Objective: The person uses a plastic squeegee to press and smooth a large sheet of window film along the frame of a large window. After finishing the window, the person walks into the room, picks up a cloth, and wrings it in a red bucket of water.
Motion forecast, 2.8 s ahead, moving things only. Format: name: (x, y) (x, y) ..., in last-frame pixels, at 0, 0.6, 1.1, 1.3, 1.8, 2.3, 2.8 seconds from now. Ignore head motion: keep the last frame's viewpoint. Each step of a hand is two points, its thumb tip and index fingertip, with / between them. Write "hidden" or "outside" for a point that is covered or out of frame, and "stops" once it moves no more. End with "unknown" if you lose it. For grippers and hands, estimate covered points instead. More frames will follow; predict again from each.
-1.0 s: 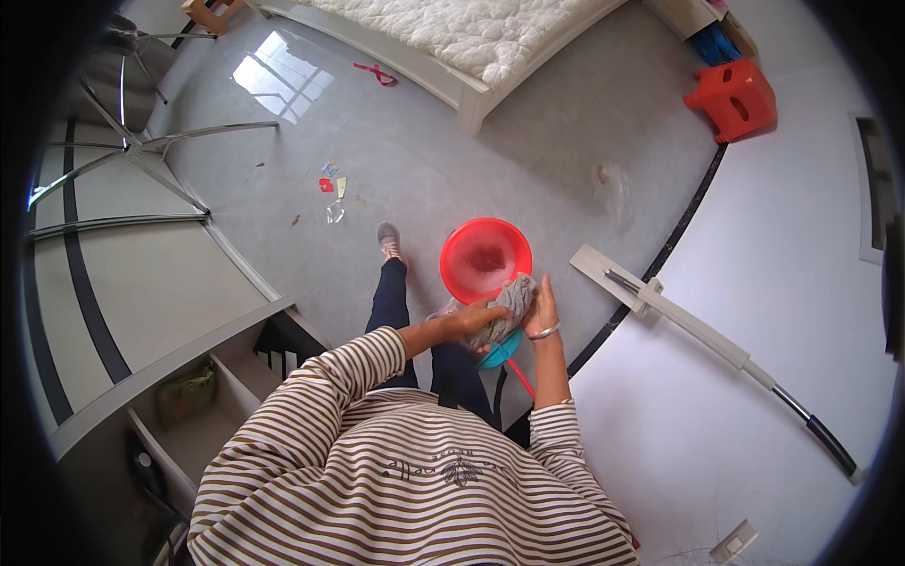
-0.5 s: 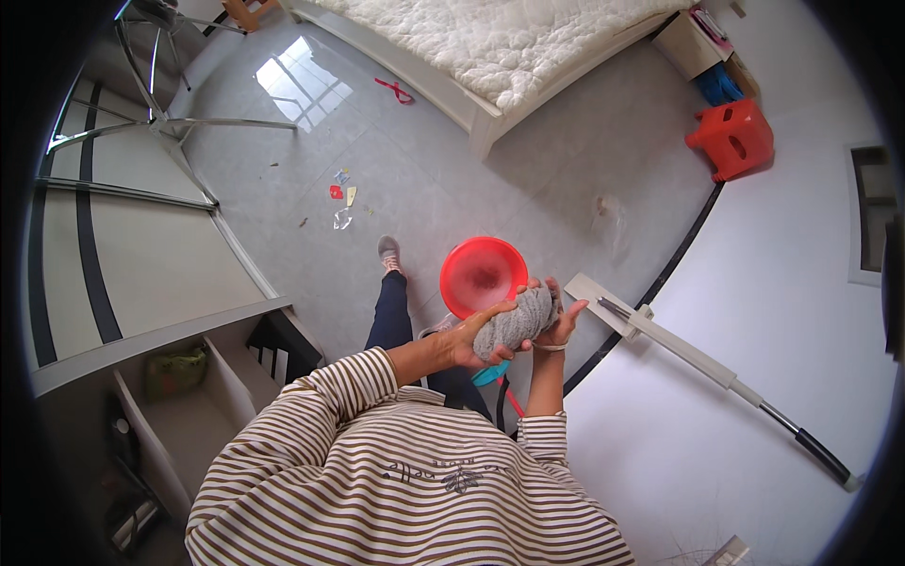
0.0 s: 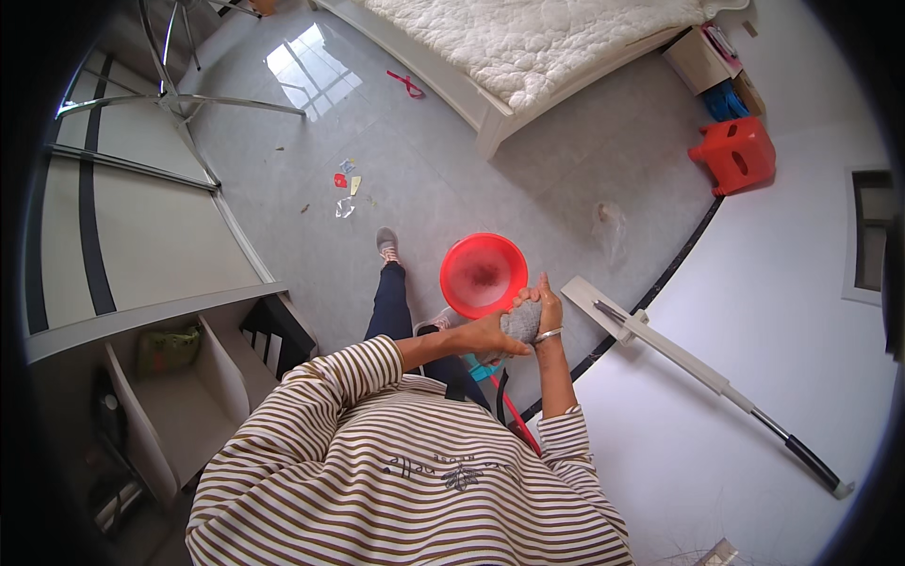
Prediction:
gray cloth: (520, 321) (513, 305) (509, 308) (508, 304) (441, 206) (303, 113) (310, 75)
left hand: (525, 350)/(518, 325) (517, 330)/(506, 289) (512, 328)/(502, 289) (509, 324)/(501, 285) (447, 218)/(426, 211) (323, 107)/(348, 108) (330, 81)/(328, 73)
right hand: (548, 273)/(536, 297) (529, 264)/(517, 283) (528, 269)/(517, 286) (529, 266)/(515, 282) (459, 192)/(443, 207) (275, 113)/(284, 98) (295, 57)/(311, 53)

